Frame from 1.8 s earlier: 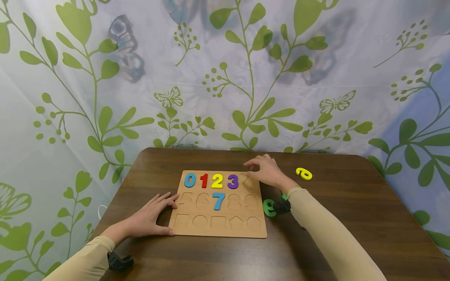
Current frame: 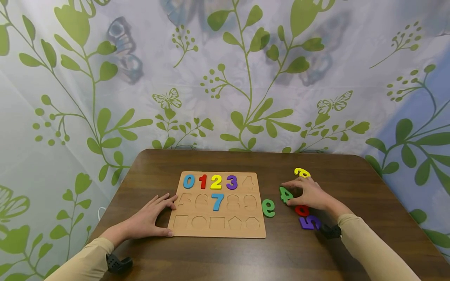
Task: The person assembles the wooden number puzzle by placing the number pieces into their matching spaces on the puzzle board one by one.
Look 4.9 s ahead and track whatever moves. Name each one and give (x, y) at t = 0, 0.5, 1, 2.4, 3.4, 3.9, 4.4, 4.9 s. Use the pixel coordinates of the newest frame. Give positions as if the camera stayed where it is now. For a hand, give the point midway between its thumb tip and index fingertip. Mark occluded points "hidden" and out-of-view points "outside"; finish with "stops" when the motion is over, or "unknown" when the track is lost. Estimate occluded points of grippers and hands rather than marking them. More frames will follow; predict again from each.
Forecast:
green number 4 piece: (285, 195) (286, 191) (284, 188) (281, 190) stops
right hand: (290, 195) (289, 192) (288, 191) (288, 191) (293, 185) (292, 188) (287, 189) (287, 190)

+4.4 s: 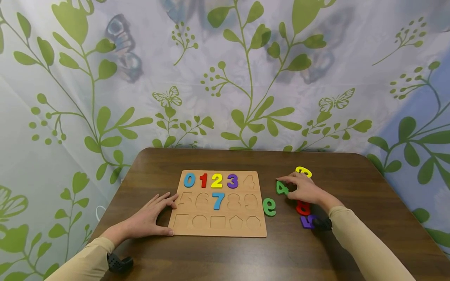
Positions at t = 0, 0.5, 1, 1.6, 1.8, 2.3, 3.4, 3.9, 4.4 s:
green number 4 piece: (282, 188) (281, 188) (281, 188) (280, 186) (278, 184) (270, 180) (251, 181) stops
right hand: (288, 188) (288, 189) (288, 189) (287, 188) (286, 186) (278, 182) (258, 182) stops

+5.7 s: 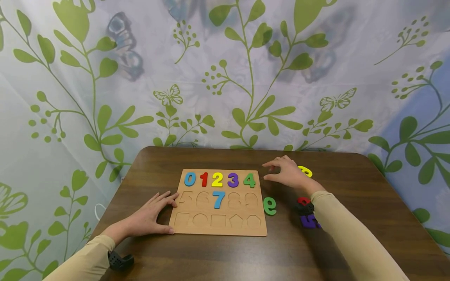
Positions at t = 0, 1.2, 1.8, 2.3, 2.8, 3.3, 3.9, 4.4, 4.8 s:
purple number 5 piece: (309, 222) (309, 222) (312, 221) (303, 224) (297, 225) (295, 224) (303, 227) stops
right hand: (269, 172) (309, 200) (323, 220) (317, 227) (305, 226) (298, 226) (307, 229) stops

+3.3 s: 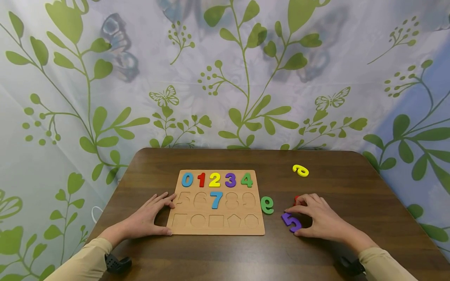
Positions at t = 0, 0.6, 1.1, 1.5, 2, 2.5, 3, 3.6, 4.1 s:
purple number 5 piece: (292, 222) (299, 225) (299, 225) (299, 225) (299, 226) (299, 226) (289, 210) (249, 198) (219, 197)
right hand: (295, 224) (304, 227) (304, 227) (304, 227) (304, 227) (304, 228) (294, 212) (254, 199) (225, 200)

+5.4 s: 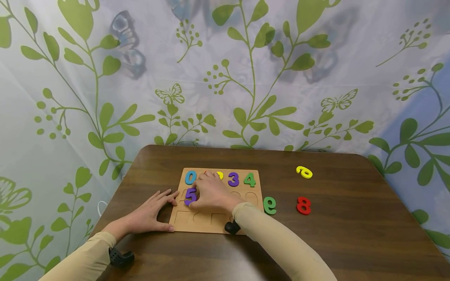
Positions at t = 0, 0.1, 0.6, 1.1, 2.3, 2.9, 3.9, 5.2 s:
right hand: (195, 199) (194, 199) (192, 199) (191, 199) (192, 197) (213, 182) (287, 179) (311, 176)

